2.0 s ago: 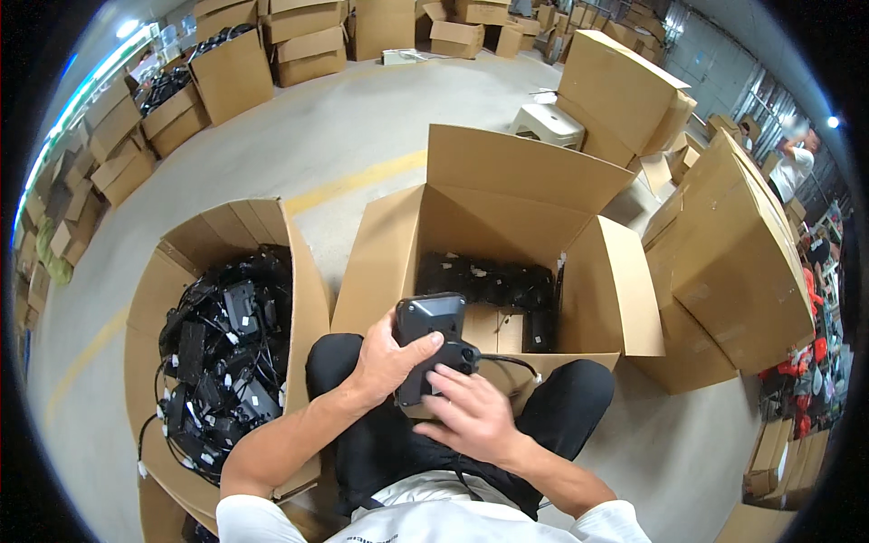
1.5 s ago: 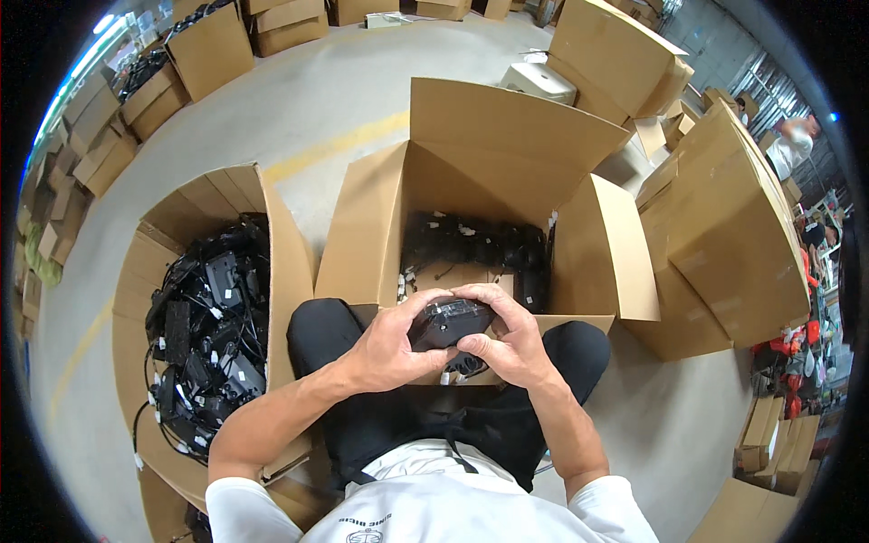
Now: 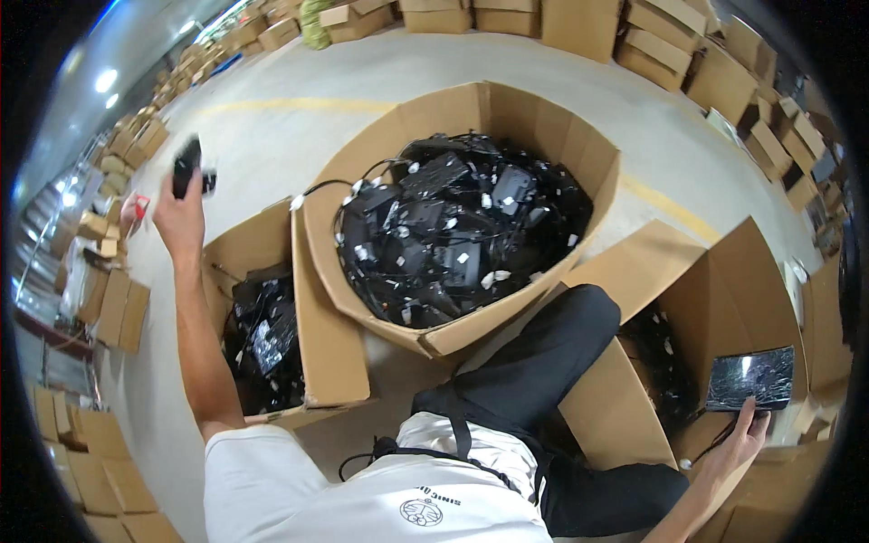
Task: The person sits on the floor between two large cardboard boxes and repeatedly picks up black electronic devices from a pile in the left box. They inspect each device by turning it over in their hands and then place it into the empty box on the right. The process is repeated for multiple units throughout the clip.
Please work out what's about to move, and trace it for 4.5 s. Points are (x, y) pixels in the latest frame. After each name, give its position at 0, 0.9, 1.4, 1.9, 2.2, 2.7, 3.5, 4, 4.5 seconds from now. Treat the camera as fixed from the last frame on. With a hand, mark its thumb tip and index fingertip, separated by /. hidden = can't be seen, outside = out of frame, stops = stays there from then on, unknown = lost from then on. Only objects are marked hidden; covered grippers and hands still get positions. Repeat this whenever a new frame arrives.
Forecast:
black display unit with cable: (751, 379) (698, 390) (723, 365) (708, 330) (704, 364) (639, 374) hidden hidden hidden
black display unit with cable: hidden (372, 208) (544, 174) (663, 364) (671, 394) (616, 395) (725, 334) (648, 409) (637, 409)
left hand: (195, 171)/(183, 166) (432, 207)/(405, 205) (515, 179)/(511, 157) (644, 365)/(651, 316) (666, 391)/(660, 356) (620, 401)/(613, 359) (733, 348)/(723, 335) (641, 412)/(636, 409) (626, 403)/(628, 388)
right hand: (753, 400)/(757, 390) (699, 406)/(707, 401) (704, 394)/(733, 376) (687, 440)/(738, 410) (697, 427)/(704, 410) (643, 417)/(650, 402) (707, 404)/(707, 398) (680, 418)/(685, 408) (658, 418)/(665, 415)

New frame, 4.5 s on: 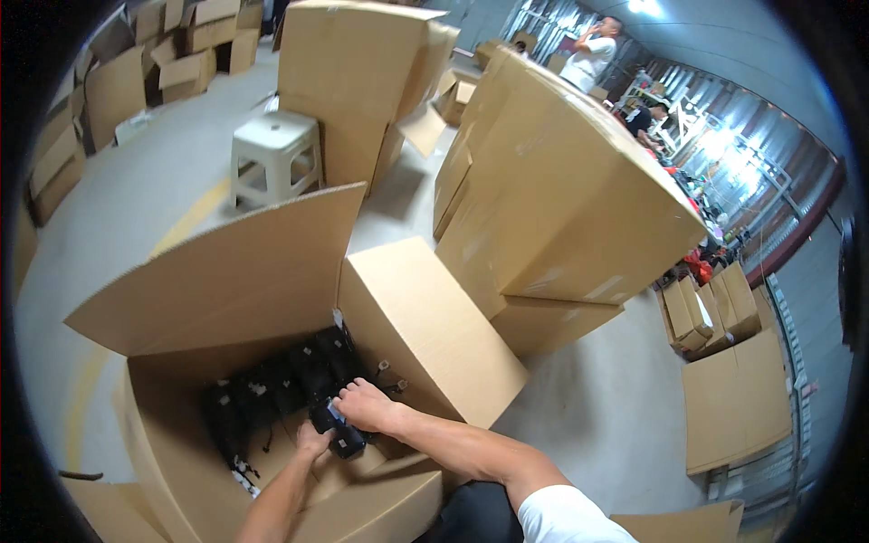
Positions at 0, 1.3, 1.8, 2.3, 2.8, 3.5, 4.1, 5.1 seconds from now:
black display unit with cable: hidden hidden hidden outside hidden hidden outside (308, 441)
black display unit with cable: hidden hidden hidden hidden hidden outside (131, 518) hidden
right hand: (349, 419)/(345, 408) (314, 530)/(291, 509) unknown

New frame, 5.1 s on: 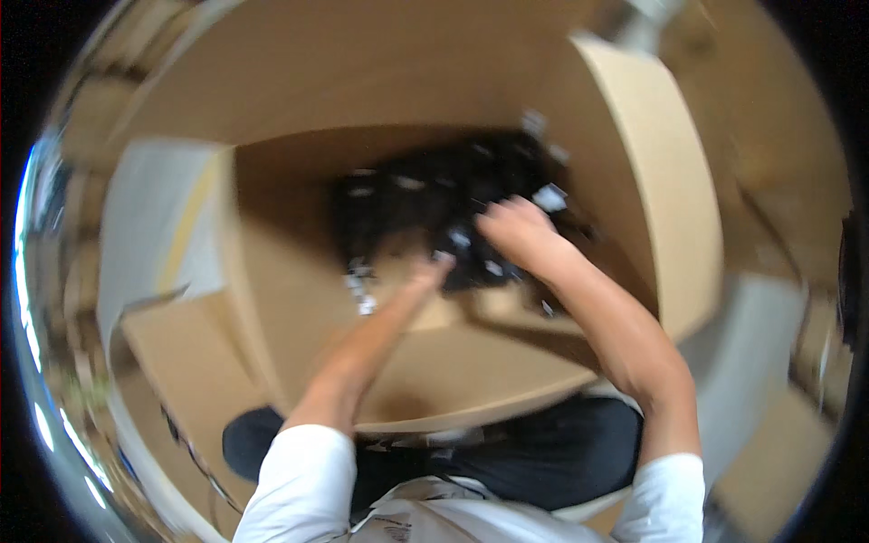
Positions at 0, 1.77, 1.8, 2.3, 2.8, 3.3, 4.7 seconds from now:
black display unit with cable: (459, 255) hidden hidden (448, 276) stops
black display unit with cable: hidden (124, 414) (112, 394) (193, 437) (240, 534) (249, 501) hidden
black display unit with cable: hidden hidden hidden (209, 379) (209, 502) (280, 521) (396, 276)
left hand: (450, 258)/(437, 258) (178, 415)/(146, 400) (182, 410)/(149, 397) (216, 384)/(206, 375) (168, 508)/(170, 456) outside/(183, 470) (402, 276)/(395, 275)
right hand: (501, 237)/(496, 233) (143, 430)/(125, 409) (131, 416)/(123, 395) (223, 443)/(180, 431) (221, 542)/(146, 492) (354, 515)/(323, 470) (448, 260)/(443, 256)

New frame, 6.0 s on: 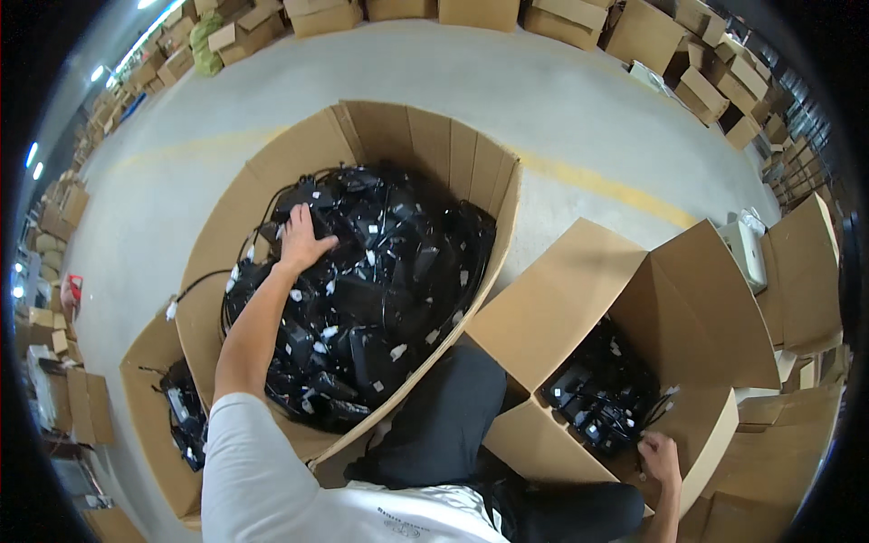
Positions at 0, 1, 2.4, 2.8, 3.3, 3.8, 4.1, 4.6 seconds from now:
black display unit with cable: (301, 217) (609, 327) (524, 338) (695, 327) (663, 354) (532, 354) (524, 358) (533, 359)
black display unit with cable: hidden (386, 296) (609, 368) (762, 378) hidden hidden hidden hidden
left hand: (330, 238)/(304, 204) (370, 311)/(363, 289) (595, 398)/(575, 319) (753, 370)/(736, 329) (705, 383)/(690, 377) (551, 360)/(539, 358) (526, 362)/(528, 344) (521, 359)/(541, 339)
right hand: (643, 446)/(650, 443) (626, 358)/(627, 335) (631, 399)/(618, 370) (752, 432)/(738, 393) (672, 434)/(690, 386) (571, 398)/(571, 396) (563, 395)/(561, 390) (576, 387)/(576, 382)

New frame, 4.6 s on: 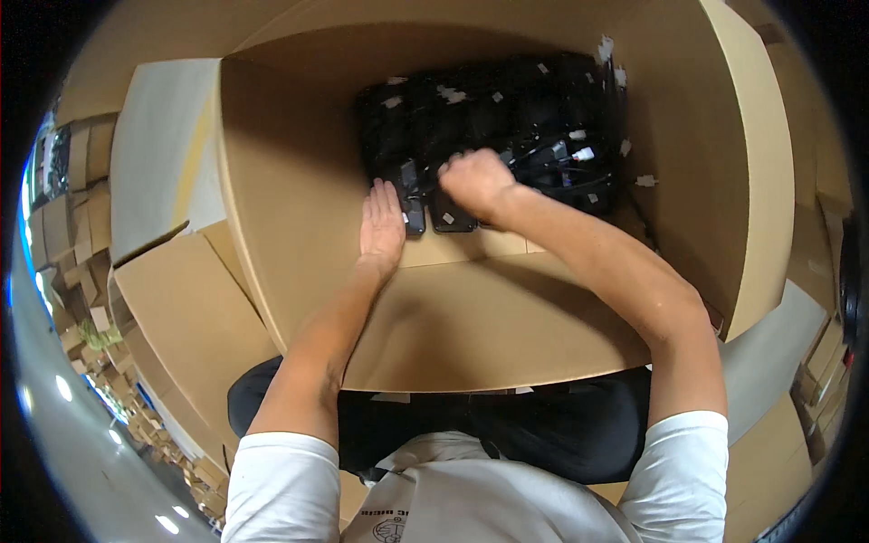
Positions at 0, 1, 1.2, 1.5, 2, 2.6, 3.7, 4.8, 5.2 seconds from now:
black display unit with cable: hidden (243, 389) (228, 407) (174, 459) (204, 430) outside outside hidden hidden
black display unit with cable: hidden hidden hidden hidden (253, 310) (176, 534) (305, 533) (459, 261) (437, 244)
left hand: (398, 220)/(387, 185) (261, 377)/(230, 381) (230, 399)/(229, 396) (176, 463)/(163, 441) (289, 328)/(283, 319) (159, 536)/(141, 506) outside/(271, 489) (203, 329)/(158, 311) (216, 341)/(172, 317)
right hand: (463, 193)/(459, 185) (516, 212)/(522, 187) (285, 358)/(268, 326) (189, 460)/(160, 418) (216, 459)/(183, 373) (228, 538)/(194, 541) outside/(346, 523) (480, 275)/(471, 243) (452, 264)/(448, 229)

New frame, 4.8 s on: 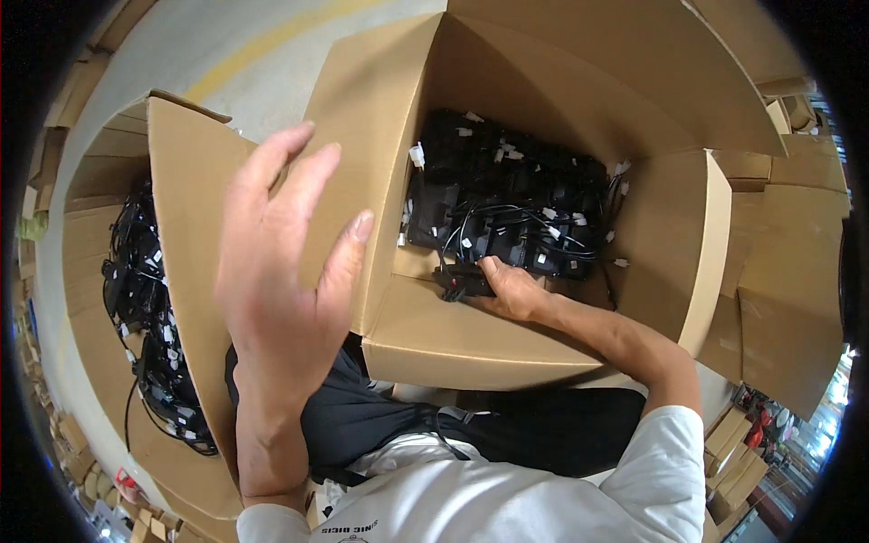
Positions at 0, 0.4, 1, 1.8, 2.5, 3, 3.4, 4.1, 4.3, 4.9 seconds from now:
black display unit with cable: (468, 280) (453, 263) hidden hidden hidden hidden hidden hidden hidden (443, 330)
black display unit with cable: hidden hidden hidden (186, 369) (120, 324) outside outside (521, 527) outside hidden
black display unit with cable: hidden hidden hidden hidden (248, 397) (146, 513) outside (492, 533) outside (574, 219)
left hand: (346, 217)/(333, 150) (362, 239)/(351, 172) (407, 280)/(384, 213) (180, 379)/(174, 370) (253, 412)/(243, 394) unknown
right hand: (483, 296)/(485, 267) (462, 280)/(469, 250) (449, 277)/(445, 256) (485, 283)/(477, 250) (122, 378)/(114, 272) outside outside outside/(614, 452) outside/(670, 455) (605, 228)/(606, 206)

